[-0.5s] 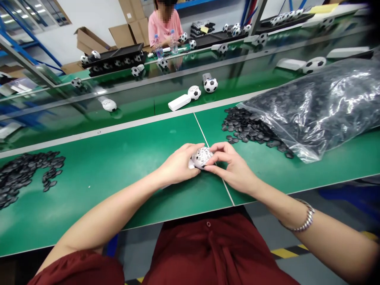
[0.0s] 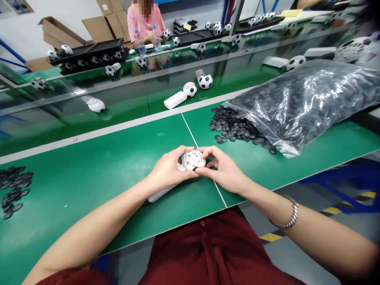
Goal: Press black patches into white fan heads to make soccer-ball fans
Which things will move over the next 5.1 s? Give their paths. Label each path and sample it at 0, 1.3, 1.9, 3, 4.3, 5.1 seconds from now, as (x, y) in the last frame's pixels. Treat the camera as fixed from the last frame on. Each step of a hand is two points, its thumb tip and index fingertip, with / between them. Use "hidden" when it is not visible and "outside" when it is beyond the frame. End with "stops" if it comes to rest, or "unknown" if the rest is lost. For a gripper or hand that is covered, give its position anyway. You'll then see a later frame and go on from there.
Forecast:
white soccer-ball handheld fan: (185, 165) (181, 160) (150, 179) (175, 156) (189, 151) (188, 152)
black patch: (195, 169) (182, 174) (155, 193) (180, 165) hidden hidden
black patch: hidden hidden hidden hidden (206, 163) (198, 170)
left hand: (199, 175)/(195, 152) (175, 164)/(196, 155) (147, 182)/(170, 171) (196, 174)/(192, 148) (190, 175)/(203, 157) (199, 177)/(203, 156)
right hand: (198, 171)/(204, 161) (210, 134)/(211, 135) (162, 148)/(162, 148) (196, 166)/(197, 167) (211, 162)/(205, 165) (201, 169)/(202, 170)

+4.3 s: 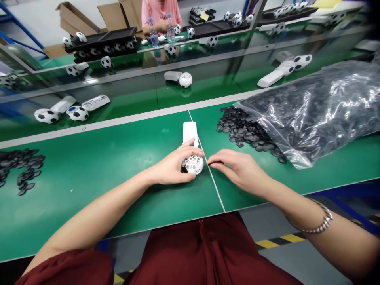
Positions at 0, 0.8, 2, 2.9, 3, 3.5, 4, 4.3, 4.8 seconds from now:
white soccer-ball handheld fan: (192, 150) (191, 151) (189, 148) (192, 148) (192, 147) (191, 82) (199, 76) stops
white soccer-ball handheld fan: (180, 78) (180, 78) (180, 78) (180, 78) (180, 78) (180, 78) (248, 46) (267, 9) (190, 136)
black patch: (208, 165) (199, 171) (181, 168) hidden hidden hidden hidden hidden hidden
left hand: (191, 175)/(205, 158) (200, 178)/(205, 157) (178, 171)/(190, 151) (191, 165)/(193, 153) (190, 165)/(192, 154) (192, 99)/(189, 89) (193, 101)/(186, 85) (203, 100)/(198, 78) (181, 147)/(185, 129)
right hand: (213, 164)/(207, 166) (202, 170)/(203, 171) (238, 142)/(233, 142) (192, 161)/(194, 161) (191, 161)/(195, 161) (242, 72)/(246, 64) (247, 69)/(256, 59) (261, 56)/(269, 34) (230, 122)/(226, 121)

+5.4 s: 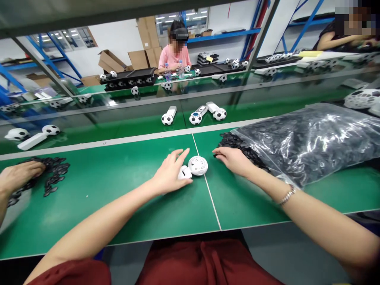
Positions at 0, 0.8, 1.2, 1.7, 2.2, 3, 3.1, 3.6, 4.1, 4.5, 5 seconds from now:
white soccer-ball handheld fan: (189, 169) (190, 169) (192, 168) (188, 168) (186, 167) (187, 167) (187, 167) (187, 166) (181, 160) (184, 166) (185, 167)
black patch: (214, 154) (200, 170) (200, 172) (192, 178) (193, 175) (192, 178) (192, 178) (192, 178) (183, 170) (186, 177) (189, 179)
left hand: (190, 181)/(189, 150) (201, 174)/(201, 157) (196, 174)/(198, 156) (185, 172)/(203, 162) (207, 182)/(202, 162) (206, 180)/(201, 162) (206, 180)/(201, 162) (206, 181)/(201, 163) (195, 172)/(193, 155) (200, 184)/(200, 164) (204, 190)/(203, 165)
right hand: (218, 156)/(213, 155) (201, 171)/(207, 164) (224, 156)/(225, 155) (223, 161)/(225, 162) (206, 177)/(208, 179) (205, 175)/(209, 173) (205, 175)/(209, 172) (208, 174)/(210, 172) (201, 188)/(199, 184) (208, 186)/(205, 188) (203, 182)/(203, 184)

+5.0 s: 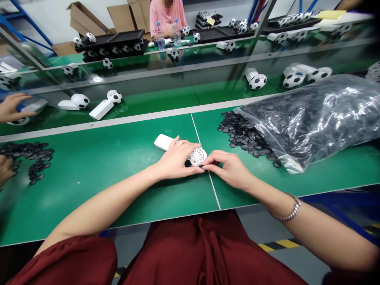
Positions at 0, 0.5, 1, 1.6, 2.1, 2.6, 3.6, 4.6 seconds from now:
white soccer-ball handheld fan: (185, 151) (185, 152) (186, 152) (189, 149) (193, 150) stops
black patch: (201, 166) (202, 164) (201, 164) (195, 166) (191, 167) (188, 166) hidden hidden
black patch: hidden hidden hidden hidden (212, 157) (213, 161) (201, 166) (189, 166)
left hand: (204, 173)/(203, 148) (202, 167)/(204, 149) (202, 171)/(202, 148) (202, 174)/(205, 150) (196, 173)/(206, 151) (193, 174)/(206, 154) (198, 171)/(206, 159) (190, 170)/(194, 148)
right hand: (204, 165)/(203, 168) (202, 164)/(205, 154) (232, 140)/(231, 139) (233, 141)/(233, 143) (216, 157)/(211, 156) (214, 162)/(214, 164) (209, 158)/(211, 160) (225, 149)/(226, 148)

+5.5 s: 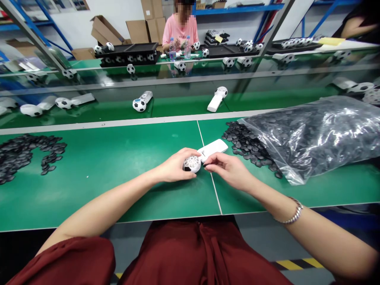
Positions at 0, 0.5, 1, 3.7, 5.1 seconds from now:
white soccer-ball handheld fan: (202, 158) (202, 153) (202, 147) (254, 91) (254, 91)
white soccer-ball handheld fan: (37, 107) (37, 107) (37, 107) (105, 103) (203, 146)
left hand: (194, 176)/(201, 156) (198, 170)/(200, 158) (197, 170)/(201, 157) (119, 116)/(113, 115) (213, 170)/(207, 144)
right hand: (207, 166)/(206, 166) (201, 166)/(202, 167) (199, 165)/(200, 166) unknown

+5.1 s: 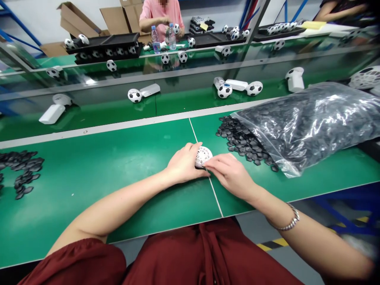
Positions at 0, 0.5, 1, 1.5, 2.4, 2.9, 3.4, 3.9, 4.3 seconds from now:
white soccer-ball handheld fan: (198, 160) (195, 161) (198, 160) (187, 158) (187, 155) (189, 155) (191, 154) (192, 153) (194, 152)
black patch: (205, 167) (204, 164) (205, 168) (195, 167) (193, 166) hidden hidden hidden hidden
black patch: hidden hidden (230, 143) (230, 148) (207, 169) (206, 166) (201, 168) (197, 170) (193, 169)
black patch: hidden hidden hidden hidden hidden hidden (226, 142) (215, 168) (205, 169)
left hand: (211, 172)/(202, 144) (210, 170)/(203, 146) (208, 174)/(202, 150) (188, 162)/(205, 148) (207, 176)/(205, 148) (209, 171)/(206, 151) (213, 173)/(208, 153) (202, 177)/(204, 151) (207, 177)/(206, 158)
right hand: (209, 168)/(204, 168) (206, 164)/(205, 148) (232, 142)/(229, 141) (232, 148)/(228, 148) (212, 167)/(207, 170) (208, 165)/(207, 154) (225, 143)/(225, 142) (219, 167)/(214, 169) (208, 168)/(206, 169)

